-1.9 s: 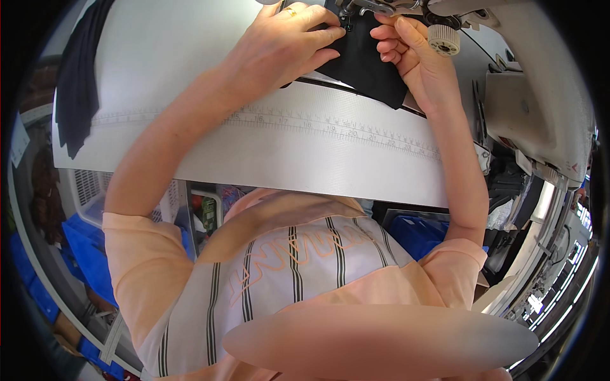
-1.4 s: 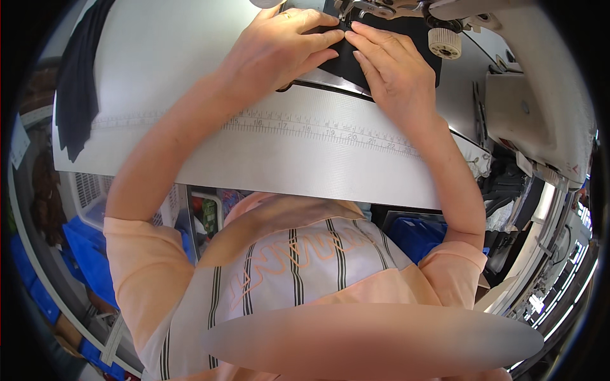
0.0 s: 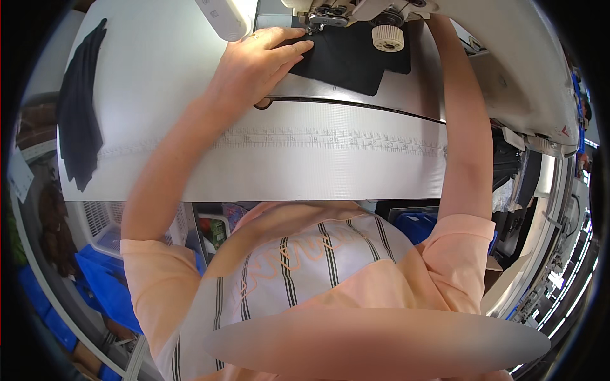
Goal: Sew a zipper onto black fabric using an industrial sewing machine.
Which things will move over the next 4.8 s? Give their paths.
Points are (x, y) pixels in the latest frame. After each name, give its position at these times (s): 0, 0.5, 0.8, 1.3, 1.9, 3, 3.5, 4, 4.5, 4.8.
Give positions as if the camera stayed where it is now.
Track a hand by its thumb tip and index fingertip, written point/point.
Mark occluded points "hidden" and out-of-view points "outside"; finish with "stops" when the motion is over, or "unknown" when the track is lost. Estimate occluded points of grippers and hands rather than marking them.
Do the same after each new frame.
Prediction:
black fabric panel with zipper: (343, 57) (363, 96) (347, 94) (337, 95) (332, 91) (344, 89) (346, 86) (347, 102) (323, 188) (321, 200)
left hand: (294, 57)/(310, 43) (298, 73)/(301, 49) (307, 89)/(308, 53) unknown
right hand: (408, 9)/(415, 3) (428, 140)/(436, 151) (367, 83)/(369, 73) (338, 51)/(328, 36) (347, 58)/(324, 39) (381, 78)/(382, 62) (372, 92)/(369, 69) (398, 90)/(403, 96) (365, 250)/(366, 250) (464, 109)/(472, 99)

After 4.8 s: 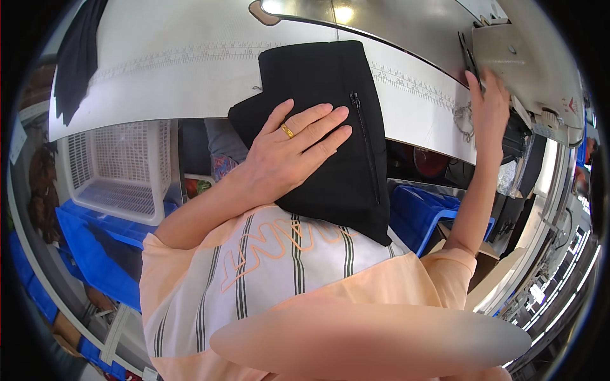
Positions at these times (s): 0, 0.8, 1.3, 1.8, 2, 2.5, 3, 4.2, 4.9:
black fabric panel with zipper: (319, 138) (319, 128) (321, 98) (303, 27) (302, 26) (303, 27) (303, 30) (300, 38) (301, 41)
thread snips: (468, 57) (357, 19) (373, 39) hidden hidden hidden hidden hidden hidden
left hand: (321, 150)/(341, 132) (325, 134)/(347, 103) (287, 30)/(279, 19) outside outside outside outside outside outside
right hand: (473, 73)/(481, 66) (358, 37)/(359, 25) (381, 84)/(378, 49) (388, 8)/(388, 12) (390, 9)/(387, 11) (392, 11)/(388, 9) (392, 13)/(389, 12) (392, 7)/(383, 17) (388, 15)/(383, 23)

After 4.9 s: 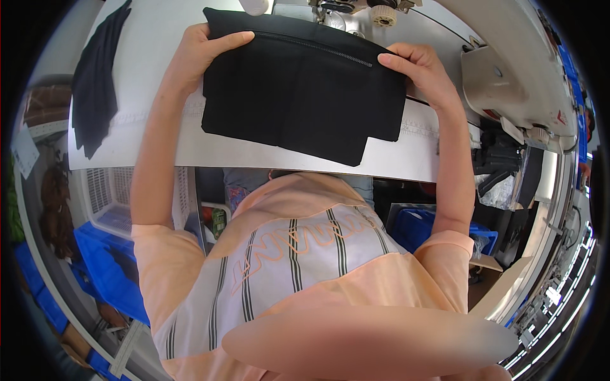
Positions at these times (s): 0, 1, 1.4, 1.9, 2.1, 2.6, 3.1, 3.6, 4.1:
black fabric panel with zipper: (303, 90) (273, 83) (247, 105) (241, 104) (254, 87) (273, 81) (272, 73) (277, 85) (302, 84)
left hand: (249, 37)/(245, 38) (286, 51)/(294, 16) (286, 85)/(295, 86) (295, 91)/(303, 91) (313, 84)/(312, 82) (335, 83)/(325, 82) (336, 73)/(323, 77) (201, 34)/(193, 21) (236, 36)/(239, 30)
right hand: (380, 58)/(376, 65) (341, 49)/(335, 40) (342, 67)/(330, 61) (332, 90)/(326, 86) (339, 82)/(340, 82) (363, 74)/(371, 79) (369, 77)/(386, 79) (408, 41)/(387, 54) (397, 55)/(396, 52)

